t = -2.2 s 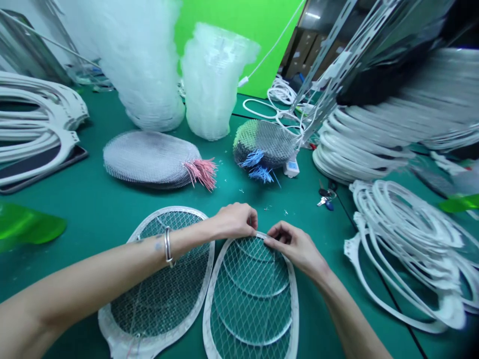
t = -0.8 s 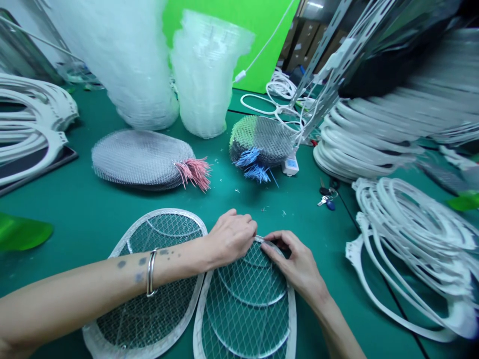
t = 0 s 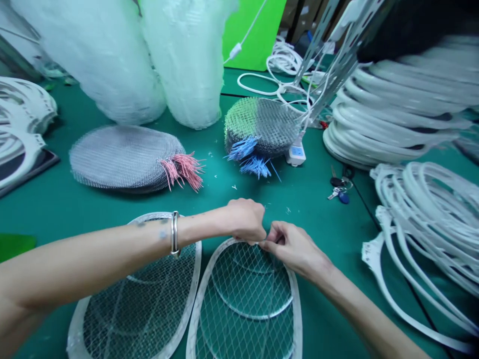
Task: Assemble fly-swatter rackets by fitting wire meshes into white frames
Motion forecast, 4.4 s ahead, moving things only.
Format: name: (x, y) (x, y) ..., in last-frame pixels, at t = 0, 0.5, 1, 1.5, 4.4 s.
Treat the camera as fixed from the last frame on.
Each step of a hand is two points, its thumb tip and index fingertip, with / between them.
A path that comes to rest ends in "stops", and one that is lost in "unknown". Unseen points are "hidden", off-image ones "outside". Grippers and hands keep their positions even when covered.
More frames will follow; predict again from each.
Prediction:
white racket frame half with mesh: (245, 311) (242, 333) (239, 345) outside (129, 296)
left hand: (249, 241)/(250, 238) (237, 235)/(229, 232) (228, 245)/(223, 242) (229, 246)/(225, 243) (152, 215)/(160, 213)
right hand: (263, 243)/(272, 247) (294, 265)/(297, 256) outside/(318, 330) (288, 352)/(298, 306) unknown

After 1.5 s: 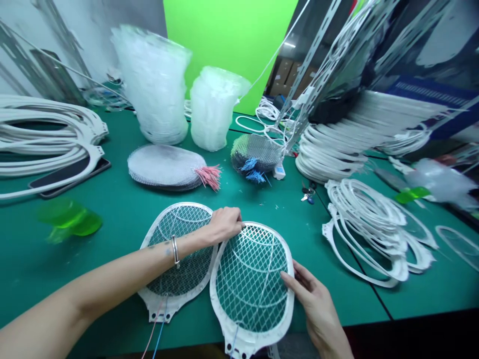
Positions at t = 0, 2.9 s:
white racket frame half with mesh: (252, 280) (181, 252)
left hand: (242, 224)/(239, 224) (191, 202)/(194, 203)

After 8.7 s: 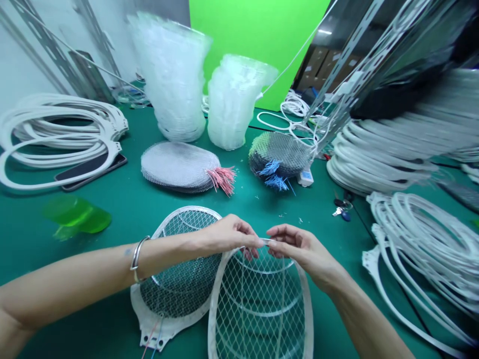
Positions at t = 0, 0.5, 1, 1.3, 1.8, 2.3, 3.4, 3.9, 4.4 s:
white racket frame half with mesh: (260, 314) (258, 317) (264, 314) (265, 290) (349, 314) (183, 292) (180, 265) stops
left hand: (264, 247)/(262, 252) (263, 246)/(259, 249) (264, 238)/(260, 248) (252, 223)/(259, 225) (258, 241)/(258, 243) (159, 222)/(161, 229) (168, 217)/(170, 217) (168, 217)/(169, 220) (165, 217)/(167, 219)
right hand: (268, 241)/(268, 235) (265, 244)/(271, 232) (266, 242)/(273, 229) (286, 222)/(282, 206) (293, 198)/(288, 174) (245, 274)/(243, 262) (214, 255)/(225, 251) stops

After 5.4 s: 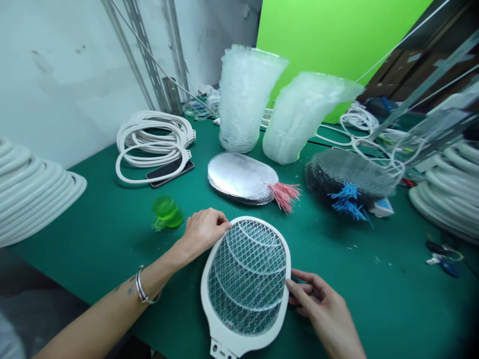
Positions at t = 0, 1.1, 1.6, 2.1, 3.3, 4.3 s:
white racket frame half with mesh: (246, 280) (246, 280) (246, 280) (247, 280) (247, 280) (273, 281)
white meshed racket half with wires: (245, 282) (245, 282) (245, 282) (245, 282) (247, 281) (273, 284)
left hand: (230, 224)/(228, 230) (228, 223)/(224, 231) (228, 224)/(226, 229) (228, 224)/(226, 230) (236, 219)/(233, 225) (245, 237)/(259, 224)
right hand: (288, 274)/(289, 274) (292, 272)/(288, 281) (290, 273)/(287, 266) (289, 269)/(291, 261) (290, 255)/(291, 263) (275, 260)/(288, 228)

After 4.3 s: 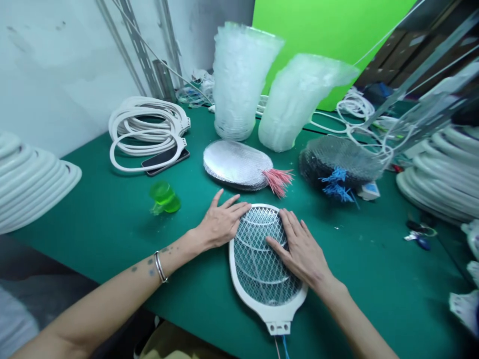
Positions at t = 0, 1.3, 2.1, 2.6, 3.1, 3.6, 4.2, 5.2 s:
small green plastic cup: (165, 197) (268, 182) (256, 194) (259, 192) (191, 204) (182, 212) (180, 216) (180, 216)
left hand: (241, 219)/(254, 207) (279, 192)/(287, 171) (264, 203)/(274, 187) (265, 203)/(276, 185) (202, 210)/(201, 187) (194, 221)/(193, 191) (242, 246)/(242, 220) (236, 226)/(231, 229)
right hand: (268, 239)/(282, 211) (267, 237)/(282, 212) (277, 245)/(294, 215) (261, 308)/(272, 260) (259, 308)/(271, 260) (261, 322)/(276, 266) (310, 283)/(319, 264) (300, 251)/(303, 254)

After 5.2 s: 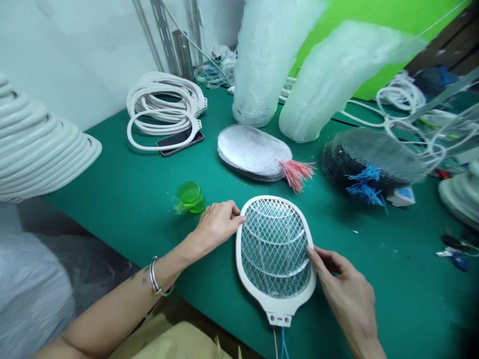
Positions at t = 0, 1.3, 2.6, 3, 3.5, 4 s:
white racket frame half with mesh: (275, 250) (274, 246) (274, 255) (321, 254) (306, 256) (300, 259)
white meshed racket half with wires: (275, 252) (274, 248) (274, 257) (318, 257) (304, 260) (298, 262)
left hand: (246, 215)/(239, 217) (285, 268)/(284, 230) (270, 199)/(267, 201) (277, 204)/(282, 192) (291, 249)/(306, 208) (284, 240)/(291, 242)
right hand: (311, 248)/(313, 252) (283, 259)/(310, 236) (300, 271)/(313, 253) (376, 285)/(367, 260) (357, 293)/(349, 269) (331, 279)/(331, 272)

